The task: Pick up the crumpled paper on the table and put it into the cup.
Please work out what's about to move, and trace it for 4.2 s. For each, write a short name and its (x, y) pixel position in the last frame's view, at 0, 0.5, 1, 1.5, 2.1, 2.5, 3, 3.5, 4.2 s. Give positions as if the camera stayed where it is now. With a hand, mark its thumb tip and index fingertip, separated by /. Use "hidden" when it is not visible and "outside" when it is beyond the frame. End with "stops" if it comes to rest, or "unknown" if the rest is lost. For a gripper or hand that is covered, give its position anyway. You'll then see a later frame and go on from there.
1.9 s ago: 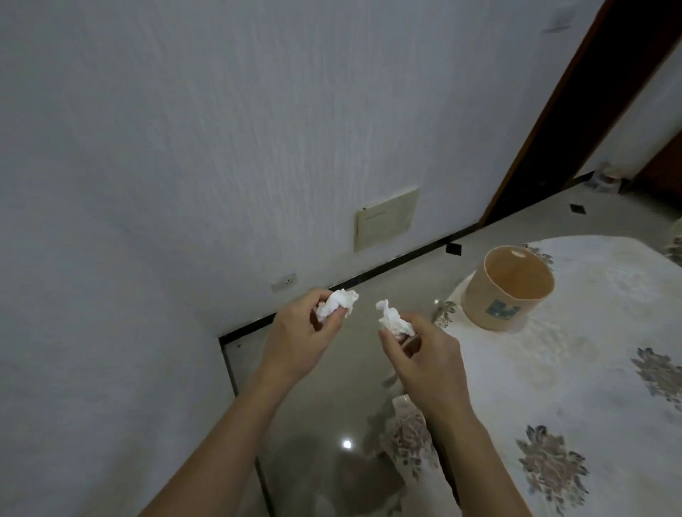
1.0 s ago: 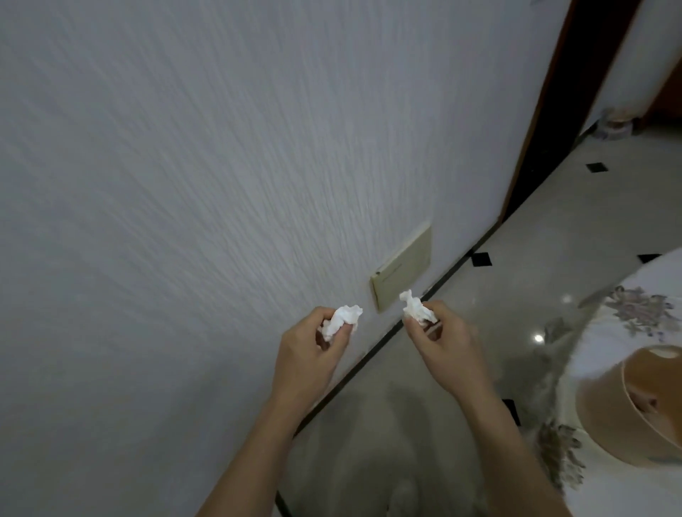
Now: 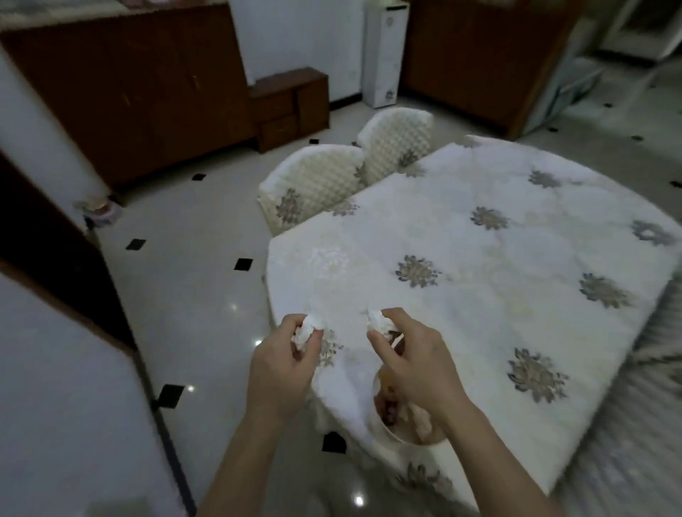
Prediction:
crumpled white paper: (308, 329) (393, 333) (413, 375) (409, 427) (409, 427) hidden hidden hidden hidden
crumpled white paper: (380, 323) (464, 342) (445, 374) hidden hidden hidden hidden hidden hidden
left hand: (319, 333)/(317, 331) (400, 340)/(397, 335) (412, 385)/(409, 353) (421, 360)/(413, 321) (503, 384)/(508, 349) (645, 502)/(654, 462) outside outside outside
right hand: (372, 331)/(375, 316) (454, 346)/(460, 341) (440, 383)/(450, 366) (452, 375)/(463, 348) (571, 433)/(595, 407) outside outside outside outside

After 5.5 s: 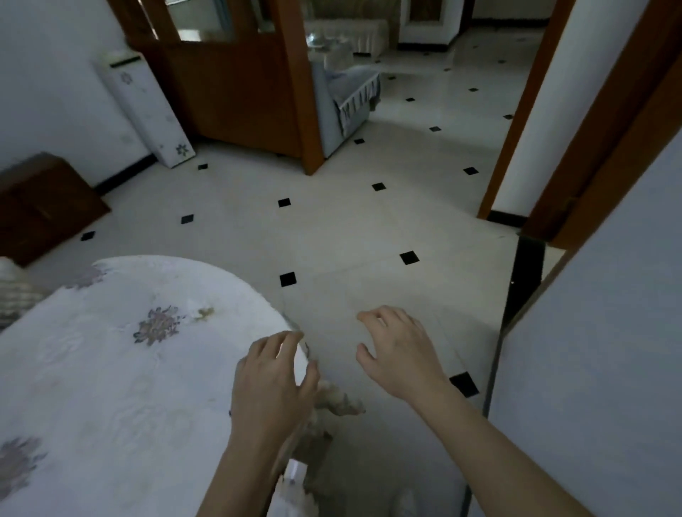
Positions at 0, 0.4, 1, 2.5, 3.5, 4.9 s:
crumpled off-white paper wad: (202, 313) (202, 313) (202, 313) (202, 313) (193, 324) (178, 334)
small crumpled white paper: hidden hidden hidden (226, 397) (240, 409) (254, 363)
left hand: (312, 365)/(299, 345) (316, 294)/(303, 280) (269, 218)/(259, 219) (242, 381)/(238, 397) (242, 405)/(244, 412) (249, 356)/(251, 358)
right hand: (364, 348)/(364, 324) (363, 266)/(360, 251) (298, 202)/(293, 193) (184, 292)/(163, 295) (198, 319)/(193, 318) (179, 329)/(193, 329)

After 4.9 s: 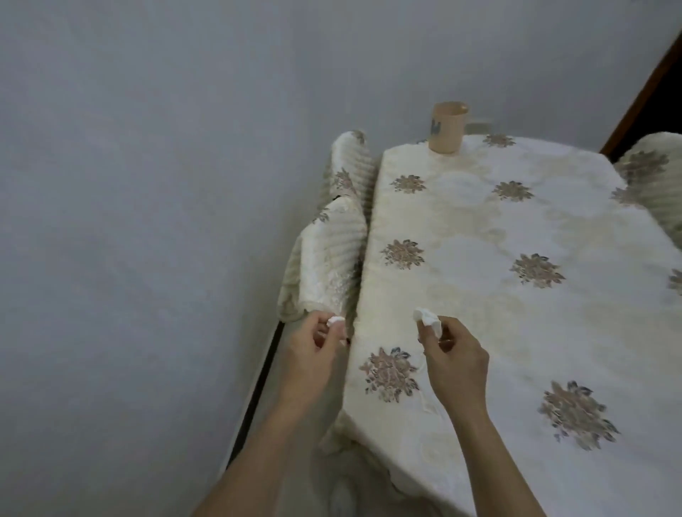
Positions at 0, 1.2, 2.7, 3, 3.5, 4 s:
crumpled off-white paper wad: (428, 321) (246, 224) (319, 107) (338, 89) (366, 74) (402, 55)
small crumpled white paper: (336, 321) (197, 212) (291, 96) (312, 73) (346, 58) (387, 45)
left hand: (340, 321)/(342, 325) (196, 209)/(198, 215) (291, 93)/(292, 97) (311, 71)/(312, 75) (345, 56)/(345, 58) (387, 43)/(386, 45)
right hand: (424, 319)/(422, 334) (239, 221)/(241, 230) (316, 104)/(317, 111) (335, 85)/(336, 93) (362, 68)/(363, 79) (400, 53)/(397, 56)

